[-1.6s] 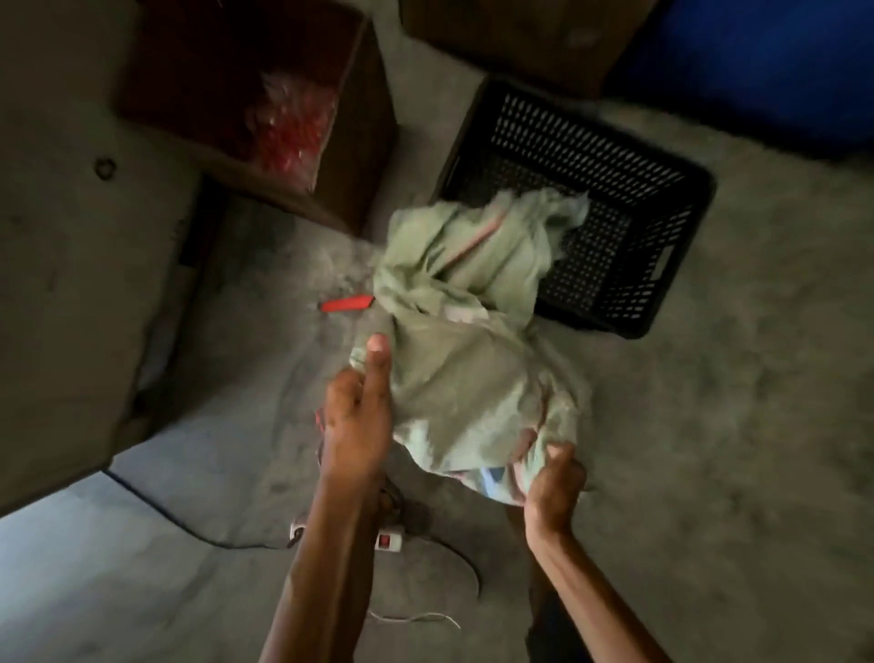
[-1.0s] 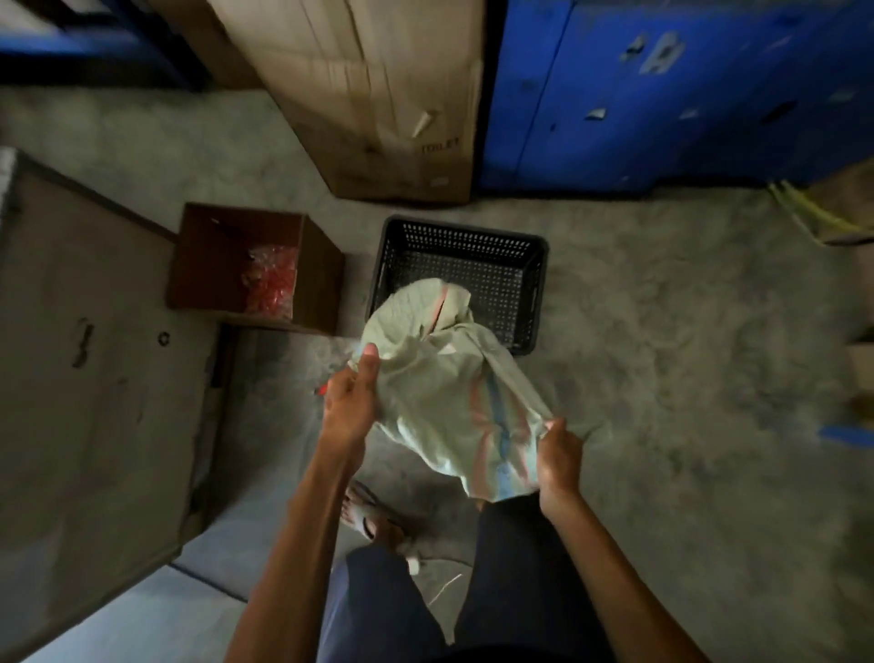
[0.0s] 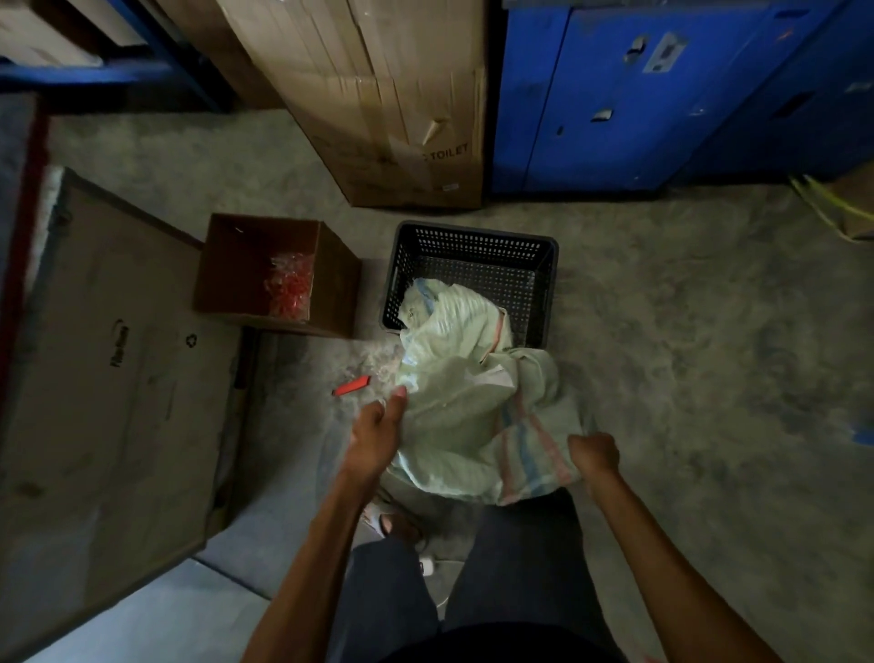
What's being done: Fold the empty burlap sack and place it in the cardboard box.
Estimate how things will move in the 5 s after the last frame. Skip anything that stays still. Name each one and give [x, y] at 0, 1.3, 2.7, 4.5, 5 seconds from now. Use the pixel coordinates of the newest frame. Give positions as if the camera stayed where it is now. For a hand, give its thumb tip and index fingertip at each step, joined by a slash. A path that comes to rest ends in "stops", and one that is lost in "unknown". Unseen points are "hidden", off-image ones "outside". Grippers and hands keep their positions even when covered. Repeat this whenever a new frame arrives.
pale green striped woven sack: [475, 403] [438, 339] [548, 131] outside outside
left hand: [400, 383]/[410, 423] [251, 100]/[299, 145] outside unknown
right hand: [574, 436]/[580, 444] [579, 160]/[573, 170] outside unknown

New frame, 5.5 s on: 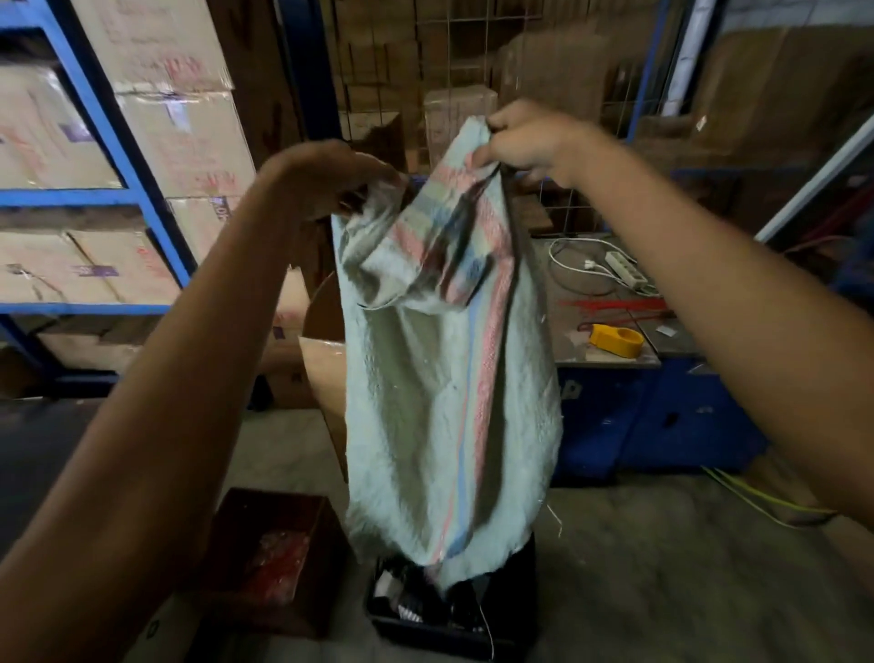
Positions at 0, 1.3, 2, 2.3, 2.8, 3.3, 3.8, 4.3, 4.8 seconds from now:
pale green striped woven sack: [448, 362] [462, 386] [398, 325] [399, 342] [401, 369] [466, 425] [421, 438] [373, 401] [375, 445]
left hand: [408, 183]/[402, 190] [390, 349]/[353, 309] [410, 310]/[415, 300] unknown
right hand: [465, 164]/[466, 149] [466, 314]/[484, 290] [543, 337]/[507, 358] unknown

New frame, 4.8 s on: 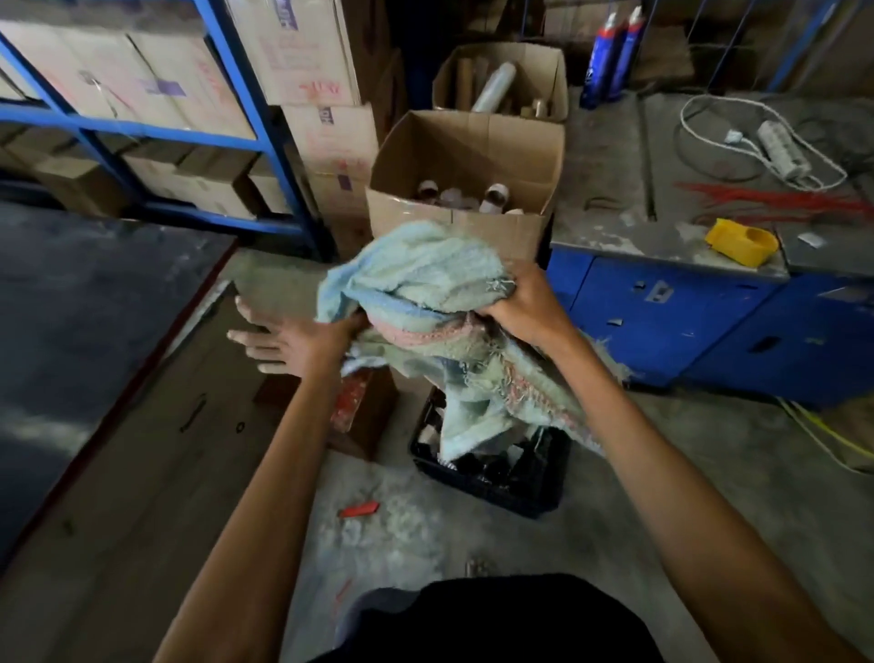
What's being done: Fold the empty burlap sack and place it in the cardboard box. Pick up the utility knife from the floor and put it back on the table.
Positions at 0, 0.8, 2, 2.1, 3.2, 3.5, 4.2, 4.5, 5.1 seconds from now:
pale green striped woven sack: [444, 321] [269, 376] [306, 373] [315, 378] [336, 378] stops
red utility knife: [359, 510] [359, 510] [359, 510] [359, 510] [359, 510] [359, 510] [353, 503] [338, 516] [104, 537]
left hand: [363, 309]/[248, 314] [228, 395]/[200, 372] [294, 372]/[278, 389] [313, 384]/[297, 391] [323, 576]/[295, 576] [340, 578]/[315, 581] [345, 571]/[316, 579] [324, 575]/[303, 584] [56, 645]/outside
right hand: [465, 302]/[466, 287] [230, 308]/[269, 293] [311, 373]/[319, 353] [328, 388]/[333, 368] [358, 520]/[347, 499] [360, 530]/[352, 509] [355, 501]/[347, 497] [338, 521]/[332, 517] [96, 555]/[98, 526]

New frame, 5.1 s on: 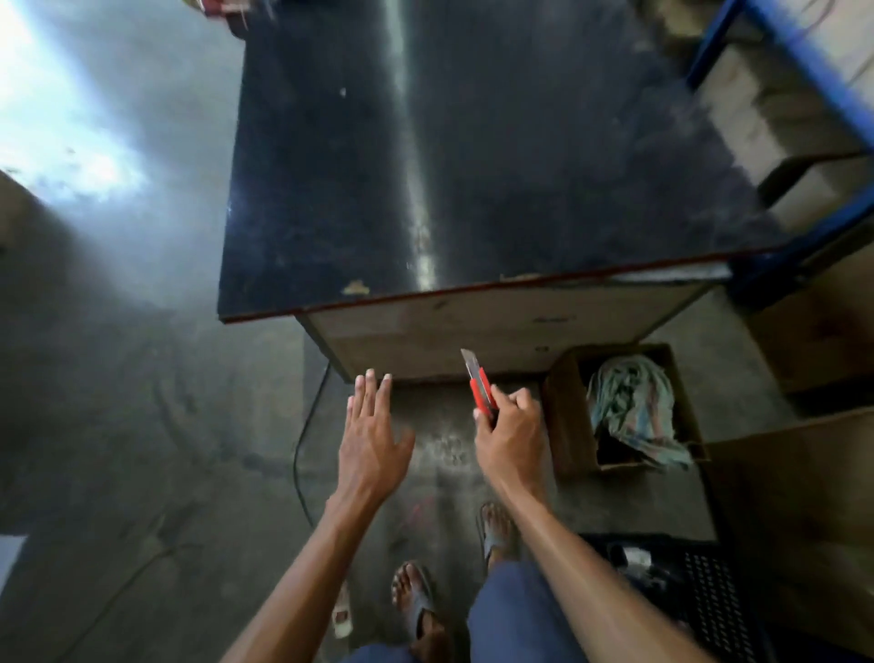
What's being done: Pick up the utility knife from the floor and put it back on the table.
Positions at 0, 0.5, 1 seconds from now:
red utility knife: [481, 388] [491, 212] [487, 210]
left hand: [408, 426]/[382, 372] [413, 256]/[390, 215] [412, 231]/[390, 208]
right hand: [478, 408]/[494, 386] [486, 225]/[502, 214] [485, 219]/[498, 211]

